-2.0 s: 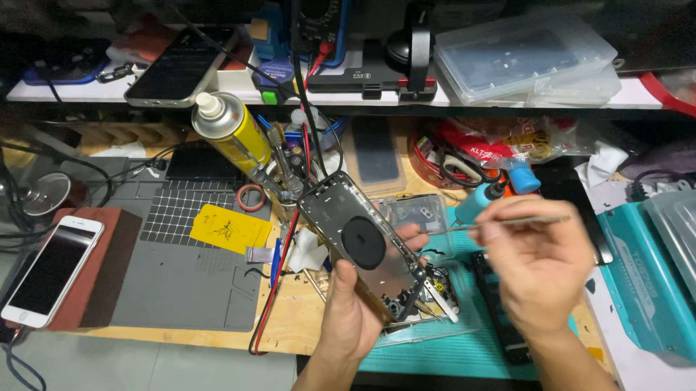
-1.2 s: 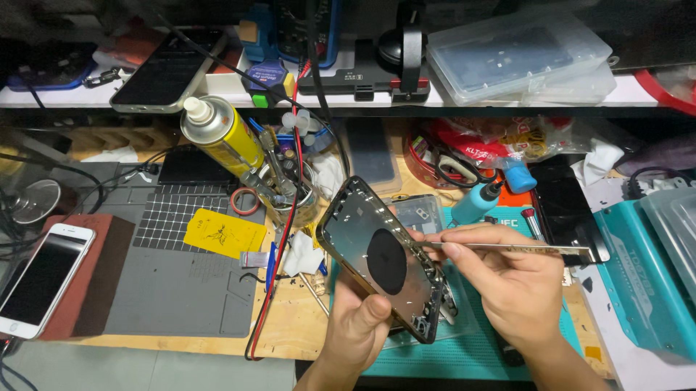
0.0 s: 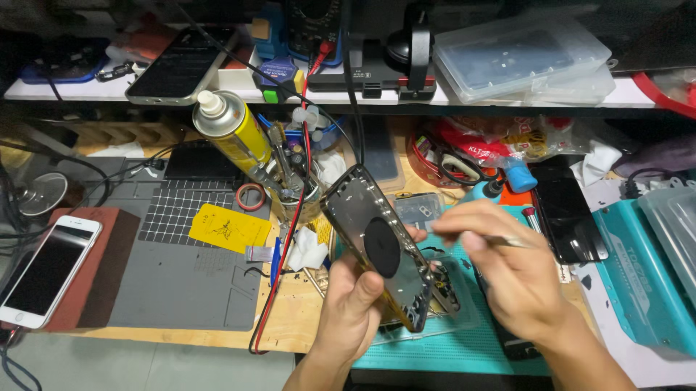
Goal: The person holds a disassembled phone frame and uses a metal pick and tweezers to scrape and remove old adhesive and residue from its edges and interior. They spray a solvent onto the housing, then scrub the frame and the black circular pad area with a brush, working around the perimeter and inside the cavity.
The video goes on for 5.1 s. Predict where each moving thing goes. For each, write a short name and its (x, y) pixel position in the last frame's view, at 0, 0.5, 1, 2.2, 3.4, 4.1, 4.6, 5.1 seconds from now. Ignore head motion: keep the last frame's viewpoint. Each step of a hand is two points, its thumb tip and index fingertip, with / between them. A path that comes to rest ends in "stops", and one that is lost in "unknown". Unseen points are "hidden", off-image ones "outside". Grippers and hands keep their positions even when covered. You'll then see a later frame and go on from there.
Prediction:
phone housing with black circular pad: (378, 249) (376, 238) (378, 237) (392, 241) (379, 244) (381, 231) (361, 231) (360, 230)
metal tweezers: (495, 239) (427, 265) (444, 261) (457, 234) (483, 232) (420, 245) (420, 243) (438, 259)
left hand: (371, 280)/(402, 231) (377, 264)/(397, 227) (337, 233)/(391, 222) (365, 246)/(414, 230) (344, 249)/(398, 226) (411, 292)/(387, 220) (359, 268)/(374, 210) (322, 238)/(378, 206)
right hand: (464, 236)/(441, 227) (420, 265)/(414, 248) (428, 260)/(424, 252) (431, 263)/(429, 250) (449, 247)/(433, 246) (416, 248)/(411, 230) (417, 246)/(414, 238) (430, 258)/(426, 252)

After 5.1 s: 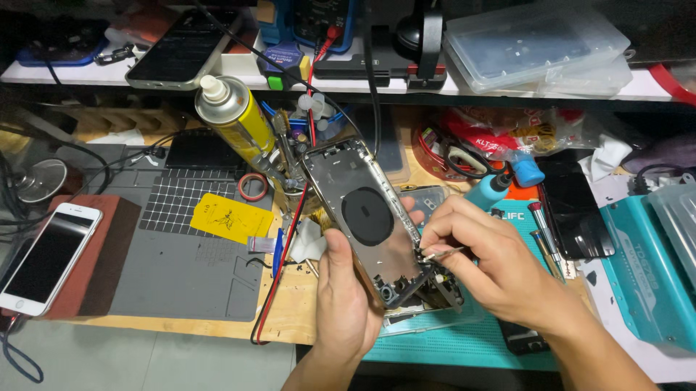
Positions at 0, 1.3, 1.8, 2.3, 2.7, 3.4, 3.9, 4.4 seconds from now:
phone housing with black circular pad: (365, 222) (367, 227) (374, 223) (390, 218) (380, 221) (373, 219) (368, 220) (363, 222)
metal tweezers: (444, 253) (454, 275) (444, 261) (432, 264) (432, 253) (430, 244) (435, 242) (460, 222)
left hand: (327, 229)/(384, 198) (338, 246)/(382, 204) (380, 263)/(384, 202) (409, 279)/(393, 207) (368, 251)/(399, 205) (349, 238)/(386, 200) (343, 239)/(383, 200) (334, 234)/(380, 196)
right hand: (435, 251)/(432, 246) (427, 277)/(428, 242) (429, 270)/(426, 247) (426, 268)/(422, 246) (431, 264)/(429, 246) (432, 255)/(434, 241) (437, 252)/(438, 239) (447, 245)/(444, 221)

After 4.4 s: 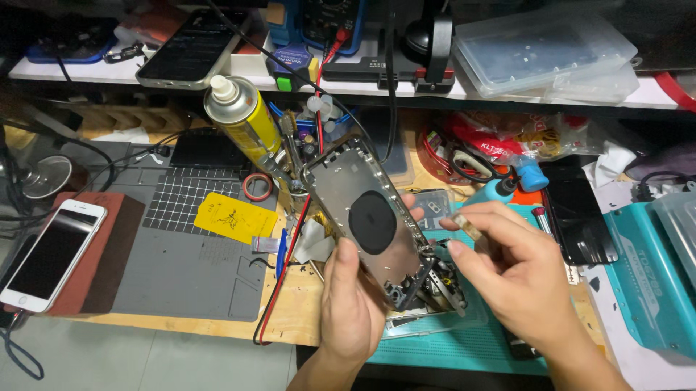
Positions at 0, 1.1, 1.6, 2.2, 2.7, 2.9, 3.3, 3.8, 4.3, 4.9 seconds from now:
phone housing with black circular pad: (369, 224) (371, 218) (375, 228) (391, 246) (380, 253) (377, 256) (372, 253) (344, 218) (363, 225) (356, 219)
metal tweezers: (465, 226) (428, 253) (471, 247) (468, 251) (476, 255) (480, 257) (481, 275) (417, 294) stops
long metal pick: (442, 289) (442, 289) (442, 289) (442, 289) (442, 289) (442, 289) (442, 289) (442, 289) (427, 254) (487, 273)
left hand: (341, 235)/(386, 199) (340, 224)/(389, 207) (363, 276)/(391, 207) (398, 333)/(403, 255) (370, 322)/(397, 253) (359, 325)/(387, 271) (339, 322)/(377, 271) (310, 226)/(369, 198) (338, 232)/(375, 211) (322, 223)/(369, 200)
right hand: (452, 248)/(449, 225) (428, 269)/(434, 259) (442, 260)/(435, 248) (436, 263)/(432, 256) (437, 275)/(436, 262) (437, 273)/(437, 261) (436, 271)/(443, 257) (438, 248)/(429, 236) (422, 263)/(427, 255) (475, 247)/(446, 236)

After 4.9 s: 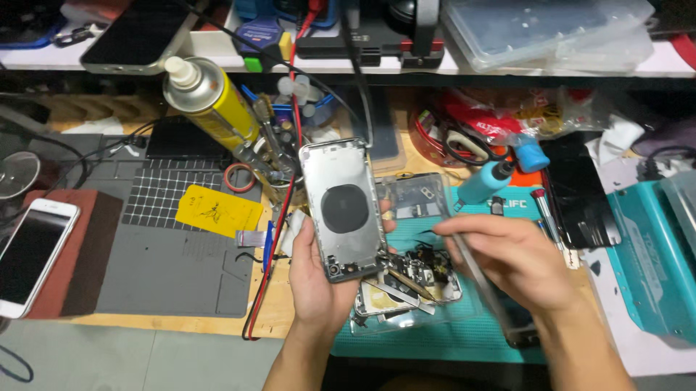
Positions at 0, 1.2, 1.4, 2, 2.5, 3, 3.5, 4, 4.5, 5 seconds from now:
phone housing with black circular pad: (344, 211) (380, 207) (381, 207) (382, 205) (385, 208) (397, 212) (402, 220) (382, 216) (386, 226) (403, 230)
long metal pick: (478, 277) (487, 270) (489, 273) (490, 270) (478, 273) (480, 246) (476, 251) (486, 298) (494, 294) (477, 286)
left hand: (308, 216)/(357, 189) (355, 231)/(398, 199) (358, 230)/(399, 199) (357, 217)/(399, 204) (359, 206)/(400, 207) (375, 219)/(406, 231) (378, 223)/(409, 234) (370, 233)/(397, 209) (380, 249)/(394, 204) (382, 243)/(404, 202)
right hand: (470, 236)/(440, 225) (443, 266)/(441, 250) (441, 266)/(441, 249) (441, 258)/(433, 251) (441, 264)/(435, 257) (444, 258)/(435, 254) (436, 268)/(426, 261) (436, 276)/(435, 261) (453, 279)/(448, 269) (450, 281)/(443, 272)

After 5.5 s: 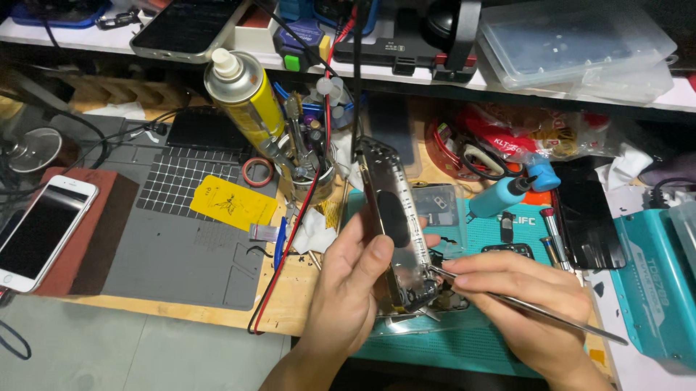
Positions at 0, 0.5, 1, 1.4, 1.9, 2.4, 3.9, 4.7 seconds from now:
phone housing with black circular pad: (395, 224) (407, 228) (394, 214) (403, 223) (407, 224) (401, 218) (403, 214) (413, 222)
long metal pick: (526, 306) (520, 286) (514, 283) (525, 298) (526, 299) (525, 294) (521, 299) (528, 305)
left hand: (383, 239)/(404, 204) (407, 249)/(416, 208) (387, 227)/(400, 195) (404, 245)/(405, 199) (409, 246)/(412, 203) (386, 225)/(409, 207) (383, 217)/(411, 202) (416, 244)/(412, 194)
right hand: (459, 287)/(460, 273) (474, 283)/(472, 272) (466, 276)/(466, 265) (457, 278)/(458, 263) (463, 283)/(461, 270) (464, 286)/(462, 273) (470, 280)/(478, 265) (462, 280)/(472, 267)

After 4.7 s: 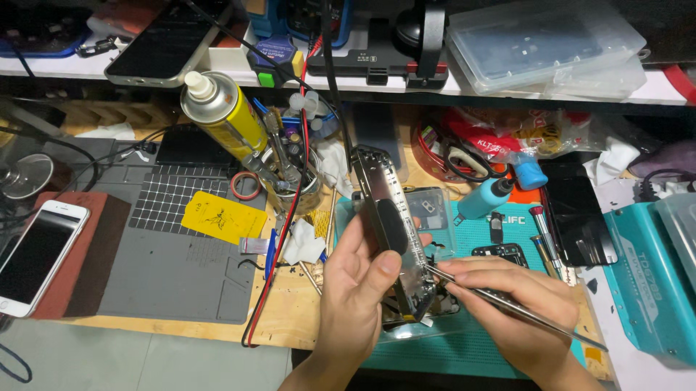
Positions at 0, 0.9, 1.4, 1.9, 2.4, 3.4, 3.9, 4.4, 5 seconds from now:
phone housing with black circular pad: (394, 230) (415, 237) (388, 233) (390, 235) (417, 246) (387, 238) (390, 230) (384, 232) (403, 242)
long metal pick: (514, 308) (500, 263) (515, 310) (515, 314) (503, 271) (520, 315) (509, 286) (510, 314) (497, 264)
left hand: (394, 254)/(395, 202) (386, 238)/(417, 211) (380, 251)/(392, 208) (388, 261)/(393, 211) (382, 256)/(412, 217) (382, 259)/(389, 208) (374, 239)/(396, 206) (376, 251)/(383, 203) (375, 248)/(403, 209)

